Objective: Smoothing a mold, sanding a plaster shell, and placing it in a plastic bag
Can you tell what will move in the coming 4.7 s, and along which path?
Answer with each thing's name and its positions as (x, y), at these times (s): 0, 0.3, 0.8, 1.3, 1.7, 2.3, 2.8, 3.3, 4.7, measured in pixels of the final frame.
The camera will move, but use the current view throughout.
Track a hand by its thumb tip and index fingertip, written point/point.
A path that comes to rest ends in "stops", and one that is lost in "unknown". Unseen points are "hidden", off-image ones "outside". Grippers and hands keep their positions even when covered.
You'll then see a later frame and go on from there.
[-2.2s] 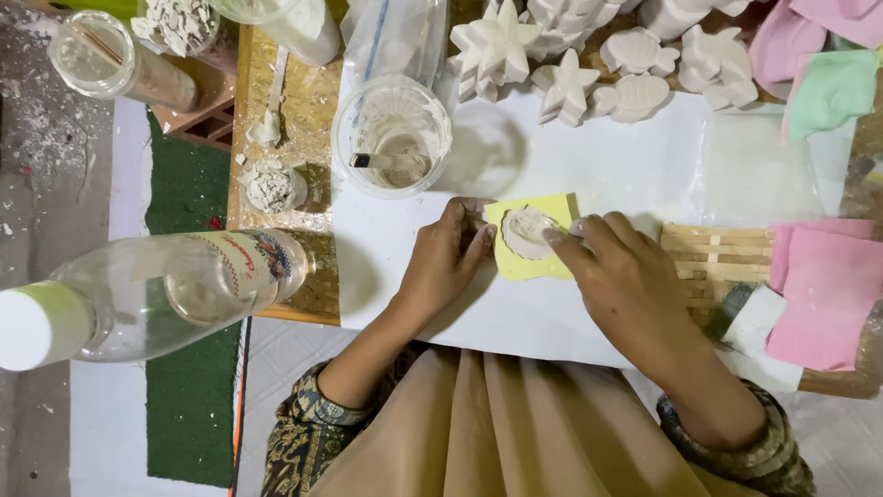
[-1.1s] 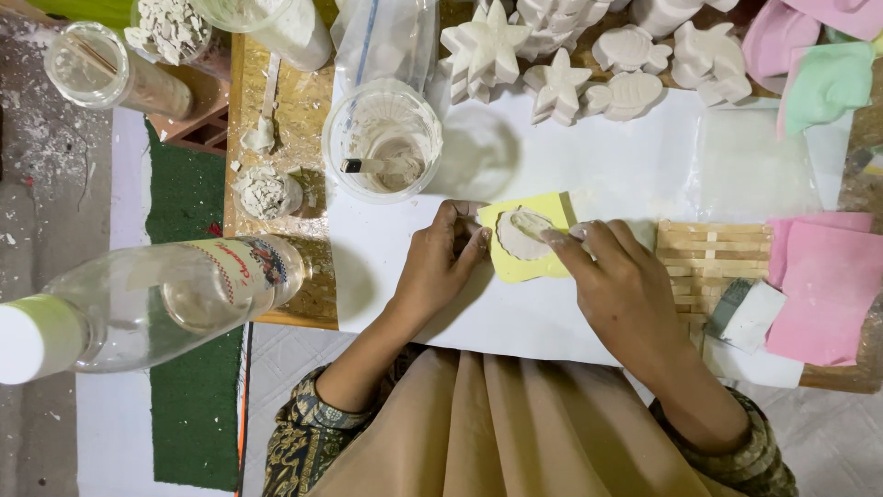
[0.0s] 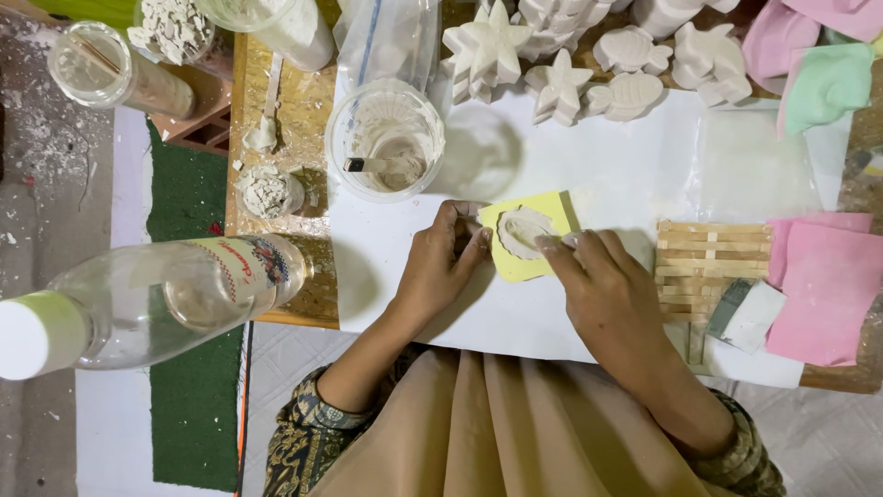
yellow silicone shell mold: (528, 236) (527, 236) (527, 237) (526, 237) (528, 237) (530, 236) (525, 238) (531, 239) (533, 202)
plaster-coated plastic spoon: (535, 237) (539, 232) (538, 232) (529, 236) (540, 233) (546, 206) (522, 217) (552, 179) (401, 165)
left hand: (487, 233)/(480, 215) (486, 230)/(480, 215) (486, 232)/(479, 215) (485, 234)/(479, 217) (484, 233)/(475, 213) (481, 235)/(478, 211) (481, 233)/(480, 210) (487, 256)/(486, 208) (504, 186)/(517, 156)
right hand: (577, 258)/(549, 249) (586, 252)/(558, 244) (574, 246)/(566, 264) (560, 247)/(558, 264) (587, 256)/(558, 248) (573, 214)/(563, 219) (548, 224)/(538, 232) (576, 215)/(566, 202) (638, 285)/(642, 256)

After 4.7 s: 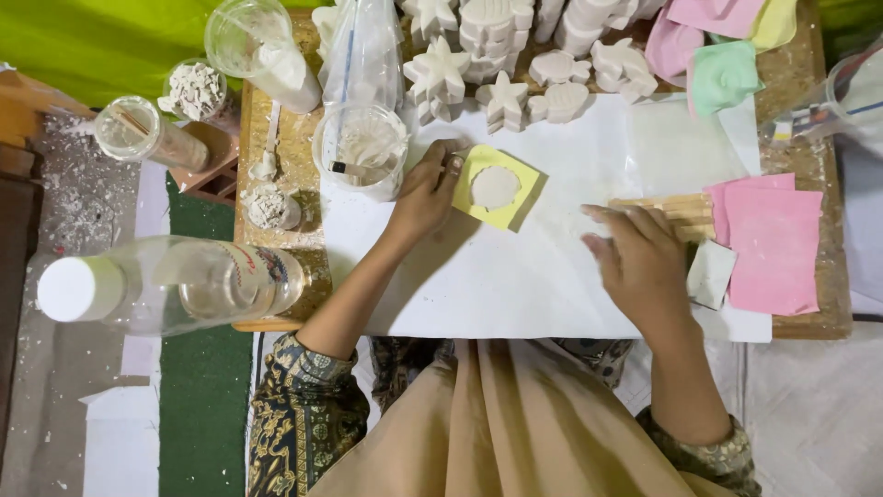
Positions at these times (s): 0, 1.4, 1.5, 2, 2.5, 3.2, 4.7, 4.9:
woven wooden stick fan: (676, 221) (676, 221) (667, 243) (652, 242) (527, 197) (632, 169) (591, 199) (614, 187)
left hand: (461, 166)/(470, 145) (465, 183)/(478, 165) (465, 182)/(477, 166) (466, 186)/(474, 165) (484, 202)/(482, 190) (443, 171)/(453, 151) stops
right hand: (584, 233)/(585, 212) (622, 286)/(651, 282) (625, 288)/(645, 287) (750, 277)/(729, 282) (670, 286)/(660, 201) (654, 203)/(675, 223) (609, 255)/(654, 262) (626, 223)/(661, 249)

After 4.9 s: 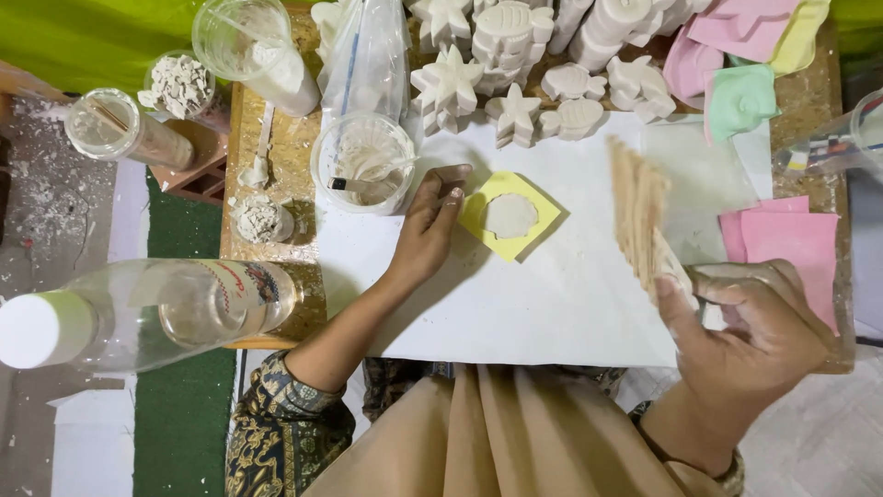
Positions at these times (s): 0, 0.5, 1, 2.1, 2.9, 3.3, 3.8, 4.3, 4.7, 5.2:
woven wooden stick fan: (640, 221) (652, 193) (629, 200) (600, 233) (563, 235) (615, 205) (618, 212) (632, 212) (557, 334) (565, 276)
right hand: (658, 267)/(694, 297) (651, 257)/(695, 273) (634, 269)/(673, 268) (646, 265)/(685, 302) (628, 315)/(656, 304) (645, 262)/(679, 287) (650, 266)/(691, 288) (661, 271)/(708, 288) (645, 316)/(672, 300) (652, 289)/(688, 302)

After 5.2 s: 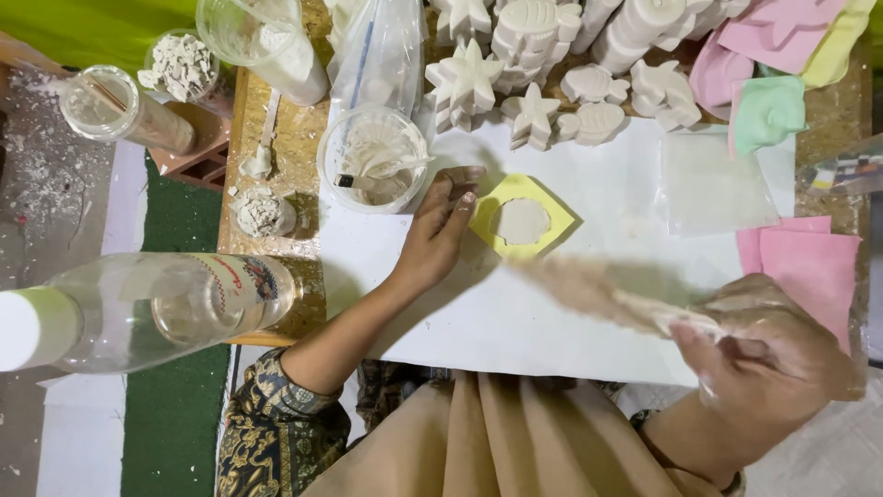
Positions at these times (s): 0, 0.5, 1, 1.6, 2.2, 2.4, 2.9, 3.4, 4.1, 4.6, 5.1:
woven wooden stick fan: (582, 290) (635, 239) (648, 235) (578, 323) (584, 309) (557, 384) (581, 338) (578, 347) (660, 225) (649, 231) (685, 212)
right hand: (676, 310)/(714, 327) (688, 293)/(728, 321) (676, 309)/(723, 314) (696, 370)/(720, 370) (687, 332)/(713, 313) (675, 377)/(657, 355) (689, 365)/(681, 374) (702, 369)/(695, 379) (711, 317)/(749, 314) (695, 311)/(740, 325) (718, 289)/(763, 327)

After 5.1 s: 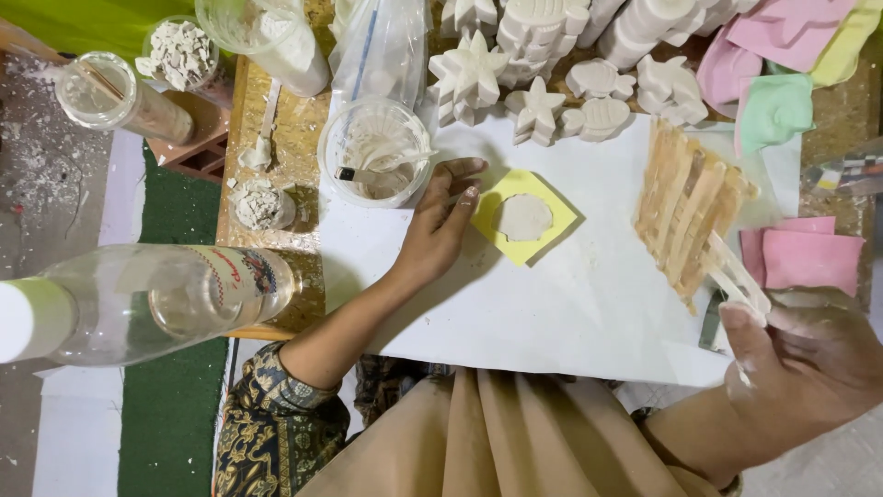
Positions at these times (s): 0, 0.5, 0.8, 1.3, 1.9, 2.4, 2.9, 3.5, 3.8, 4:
woven wooden stick fan: (691, 213) (675, 229) (618, 261) (648, 239) (568, 390) (590, 303) (645, 242) (596, 342) (599, 349) (603, 288)
right hand: (723, 291)/(767, 330) (718, 305)/(758, 317) (705, 336)/(729, 341) (706, 327)/(745, 328) (702, 402)/(727, 386) (688, 372)/(723, 381) (700, 343)/(734, 352) (697, 387)/(731, 381) (724, 377)/(719, 351) (694, 373)/(730, 372)

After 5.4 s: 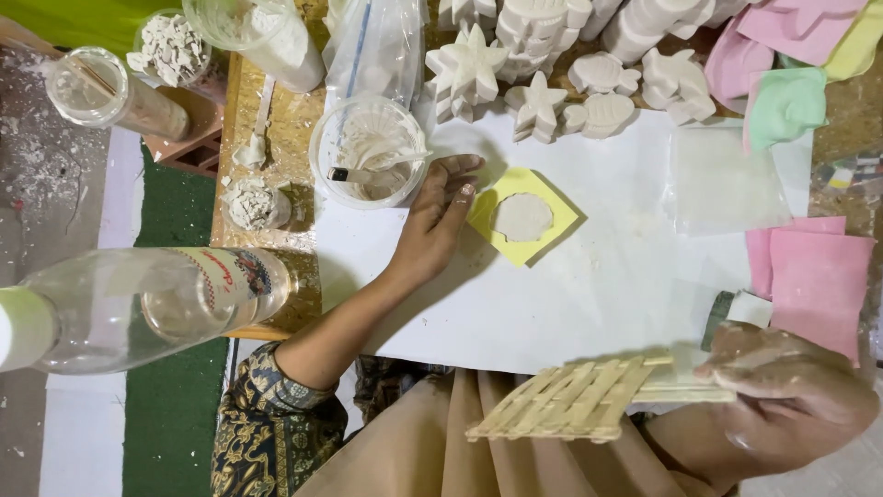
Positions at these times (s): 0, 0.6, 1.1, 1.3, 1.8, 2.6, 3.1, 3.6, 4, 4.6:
yellow silicone shell mold: (523, 215) (523, 215) (523, 215) (523, 215) (523, 215) (535, 224) (538, 224) (537, 222) (538, 224) (544, 207)
woven wooden stick fan: (573, 398) (602, 289) (600, 345) (578, 349) (639, 241) (673, 304) (667, 299) stops
pink sheet: (821, 289) (821, 289) (821, 289) (821, 289) (821, 289) (821, 289) (821, 289) (827, 303) (871, 284) (537, 248)
left hand: (468, 189)/(477, 165) (469, 190)/(478, 164) (465, 190)/(474, 163) (464, 190)/(473, 163) (466, 191)/(474, 165) (495, 209)/(482, 214) (494, 204)/(488, 217) (493, 200)/(487, 216) (492, 200)/(494, 204) (497, 207)/(506, 212)
right hand: (738, 398)/(700, 372) (714, 329)/(743, 335) (707, 362)/(723, 332) (706, 393)/(712, 369) (709, 333)/(745, 344) (655, 377)/(663, 407) (832, 339)/(874, 333) (811, 317)/(880, 338) outside (557, 286)/(538, 270)

